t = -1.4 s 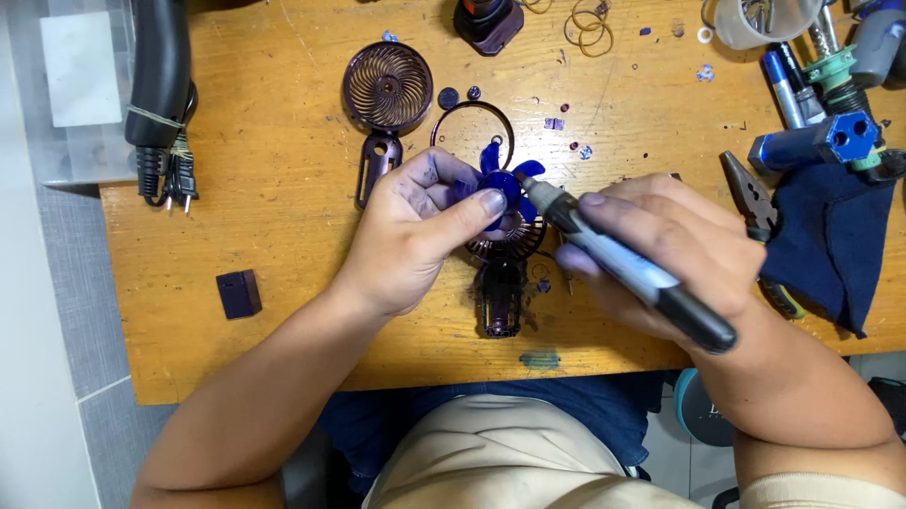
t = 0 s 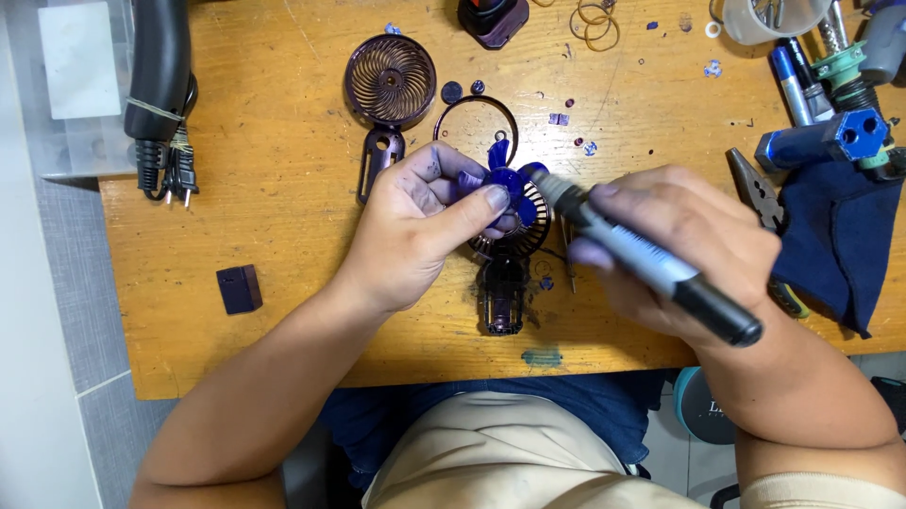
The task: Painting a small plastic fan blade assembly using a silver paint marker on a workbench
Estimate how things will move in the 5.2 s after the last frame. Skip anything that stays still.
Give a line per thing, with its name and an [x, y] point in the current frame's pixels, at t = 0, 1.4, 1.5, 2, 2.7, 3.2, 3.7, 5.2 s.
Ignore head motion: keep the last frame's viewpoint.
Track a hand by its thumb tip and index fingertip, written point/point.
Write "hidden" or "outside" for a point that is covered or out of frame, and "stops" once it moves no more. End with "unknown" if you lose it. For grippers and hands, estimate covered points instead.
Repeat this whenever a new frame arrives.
blue-purple plastic fan blade: [503, 188] [485, 174] [484, 175] [485, 177] [496, 186] stops
black and silver paint marker: [644, 257] [702, 223] [700, 224] [655, 246] [627, 254] [635, 258] [651, 237] [639, 250]
left hand: [498, 196]/[478, 186] [489, 186]/[473, 158] [488, 189]/[470, 161] [485, 189]/[467, 157] [495, 194]/[485, 170] [498, 199]/[476, 182] stops
right hand: [572, 249]/[599, 215] [633, 209]/[660, 161] [630, 210]/[656, 160] [586, 238]/[608, 192] [561, 242]/[581, 201] [564, 249]/[590, 206] [584, 224]/[612, 178] [571, 244]/[589, 198]

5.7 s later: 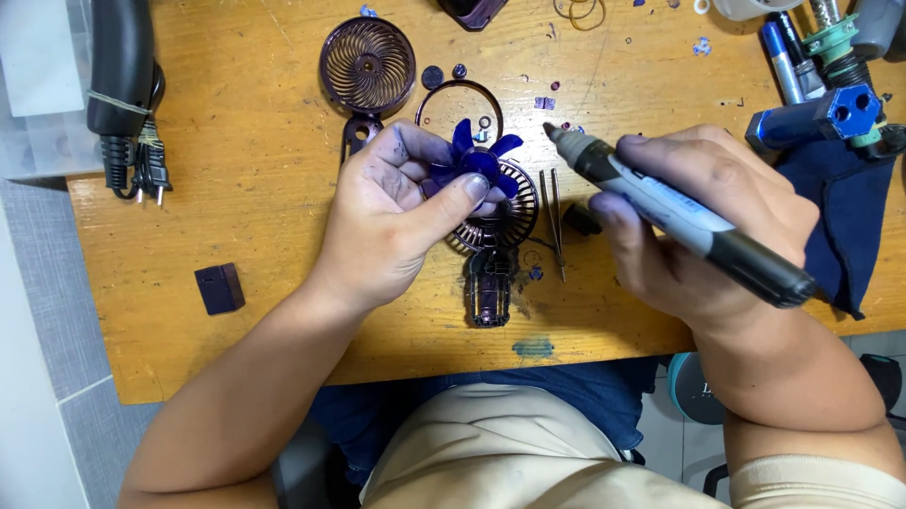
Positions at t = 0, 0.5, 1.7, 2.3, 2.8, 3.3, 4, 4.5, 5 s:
black and silver paint marker: [674, 212] [668, 209] [657, 235] [627, 238] [648, 224] [618, 243] [646, 218] [624, 245] [613, 254]
left hand: [475, 187]/[447, 158] [479, 189]/[449, 165] [475, 179]/[459, 153] [480, 184]/[464, 166] [480, 182]/[460, 164] [483, 182]/[464, 174] stops
right hand: [603, 189]/[628, 146] [595, 194]/[617, 150] [586, 217]/[603, 174] [553, 224]/[581, 180] [578, 206]/[606, 160] [545, 234]/[571, 188] [579, 202]/[608, 156] [549, 233]/[574, 192] [541, 249]/[567, 201]

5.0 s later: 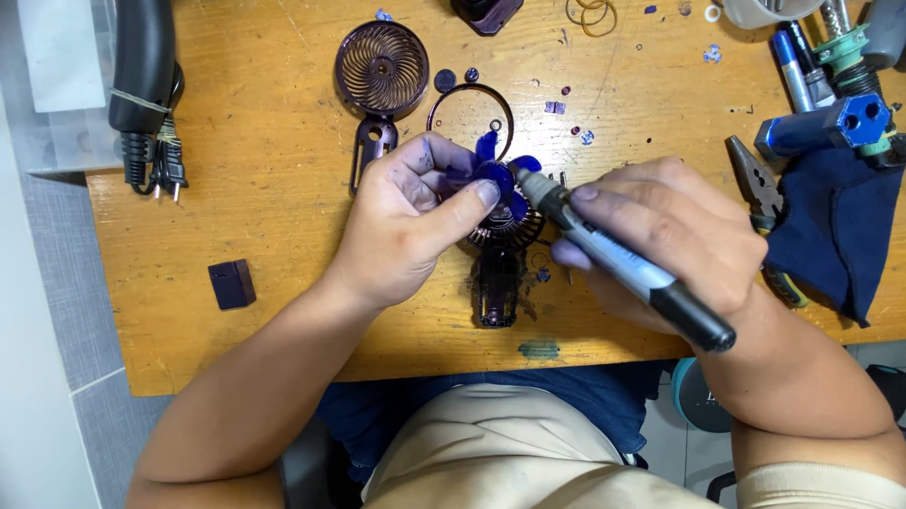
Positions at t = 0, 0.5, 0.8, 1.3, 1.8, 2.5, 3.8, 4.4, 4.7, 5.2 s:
black and silver paint marker: [621, 257] [631, 253] [635, 249] [649, 243] [657, 227] [633, 164] [659, 248] [643, 249] [644, 245] [665, 239]
left hand: [490, 190]/[475, 177] [494, 193]/[474, 173] [492, 193]/[474, 170] [494, 193]/[476, 170] [490, 186]/[472, 172] [488, 193]/[469, 151] [490, 192]/[480, 166] [498, 193]/[486, 169] [496, 187]/[485, 161] [495, 189]/[479, 168]
right hand: [551, 251]/[577, 205] [560, 241]/[582, 195] [560, 241]/[583, 192] [570, 234]/[592, 187] [589, 210]/[615, 169] [565, 214]/[588, 130] [600, 247]/[605, 185] [582, 243]/[588, 190] [582, 239]/[587, 184] [597, 221]/[614, 174]

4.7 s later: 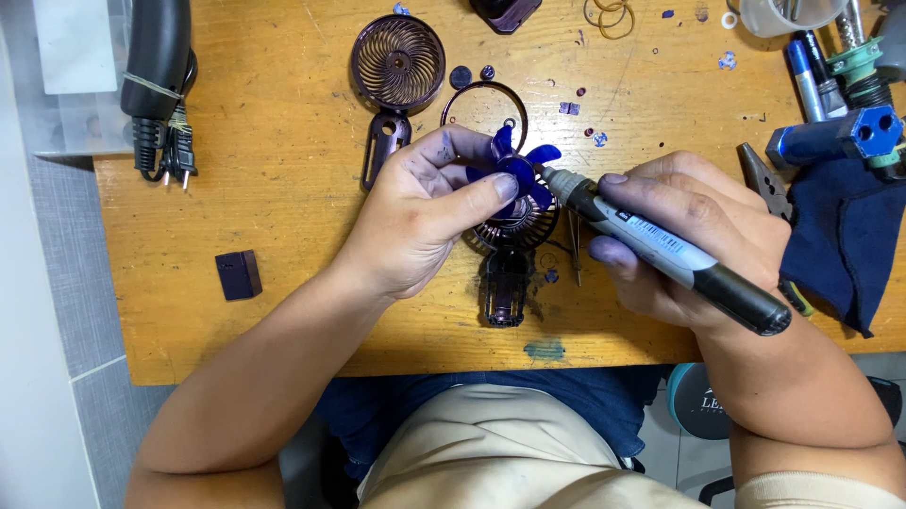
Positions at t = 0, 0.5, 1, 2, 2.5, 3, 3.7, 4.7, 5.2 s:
black and silver paint marker: [661, 247] [682, 242] [662, 241] [683, 244] [663, 229] [646, 260] [650, 251] [672, 253] [730, 200]
right hand: [599, 239]/[605, 185] [614, 222]/[632, 175] [586, 226]/[609, 184] [608, 235]/[637, 192] [598, 222]/[619, 172] [578, 255]/[596, 206] [582, 240]/[606, 191] [599, 239]/[619, 210] [678, 192]/[700, 137]

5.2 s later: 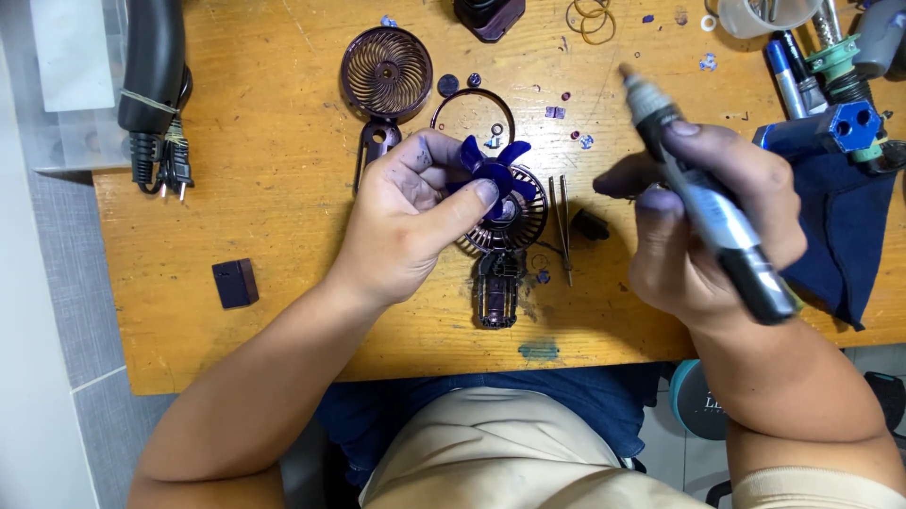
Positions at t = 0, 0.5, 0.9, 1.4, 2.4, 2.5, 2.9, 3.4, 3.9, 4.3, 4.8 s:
blue-purple plastic fan blade: [493, 178] [493, 181] [501, 190] [520, 204] [500, 183] [500, 185] [499, 183] [477, 160] [483, 166] [496, 181] [501, 188]
black and silver paint marker: [708, 198] [644, 185] [614, 201] [644, 174] [680, 219] [672, 222] [696, 222] [691, 218] [691, 219] [676, 233] [655, 237]
left hand: [491, 189]/[479, 164] [485, 192]/[468, 170] [490, 195]/[482, 177] [499, 204]/[495, 185] [494, 185]/[491, 175] [495, 187]/[489, 176] [498, 189]/[490, 168] [468, 159]/[456, 157] [480, 168]/[459, 159] [492, 187]/[477, 167] [501, 196]/[486, 178]
right hand: [657, 192]/[677, 138] [548, 216]/[616, 142] [540, 218]/[591, 172] [555, 208]/[614, 128] [604, 218]/[614, 162] [594, 215]/[609, 164] [622, 213]/[641, 158] [621, 210]/[635, 159] [619, 208]/[634, 157] [604, 223]/[620, 177] [584, 227]/[594, 181]

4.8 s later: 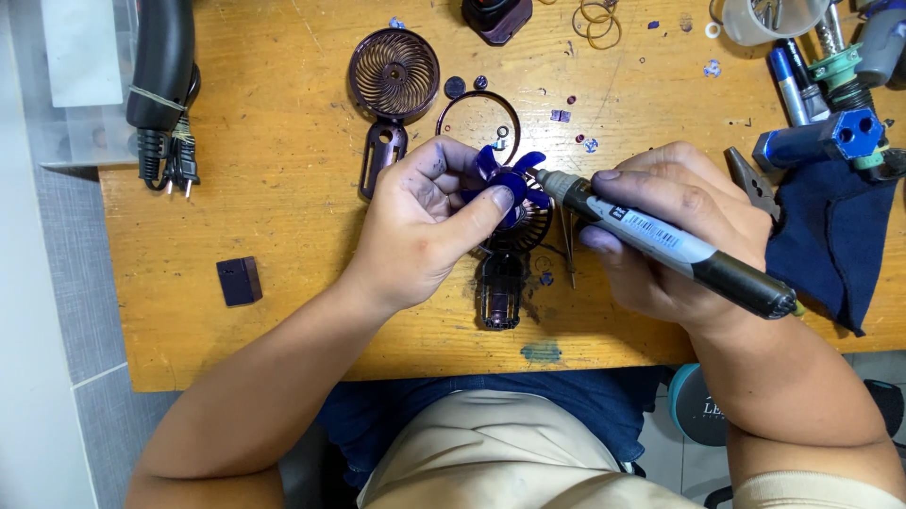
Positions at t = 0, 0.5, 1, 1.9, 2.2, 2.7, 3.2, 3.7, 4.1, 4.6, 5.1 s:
blue-purple plastic fan blade: [507, 189] [508, 191] [503, 180] [504, 187] [507, 189] [502, 187] [503, 188] [534, 205] [545, 213] [560, 196] [527, 232]
black and silver paint marker: [661, 239] [657, 239] [654, 246] [672, 230] [670, 231] [646, 240] [654, 247] [688, 171] [636, 201] [647, 200] [608, 243]
left hand: [507, 197]/[492, 179] [510, 197]/[498, 176] [502, 187]/[492, 163] [506, 191]/[498, 169] [509, 195]/[501, 173] [501, 189]/[498, 175] [501, 189]/[499, 173] [518, 217]/[517, 201] [526, 239]/[534, 219] [483, 248]/[497, 187] [510, 222]/[527, 209]
right hand: [590, 228]/[601, 183] [584, 229]/[595, 181] [577, 226]/[603, 188] [596, 208]/[630, 163] [593, 207]/[623, 168] [576, 213]/[607, 187] [581, 213]/[608, 190] [627, 189]/[660, 124] [565, 255]/[605, 166] [580, 227]/[622, 164] [552, 253]/[584, 231]

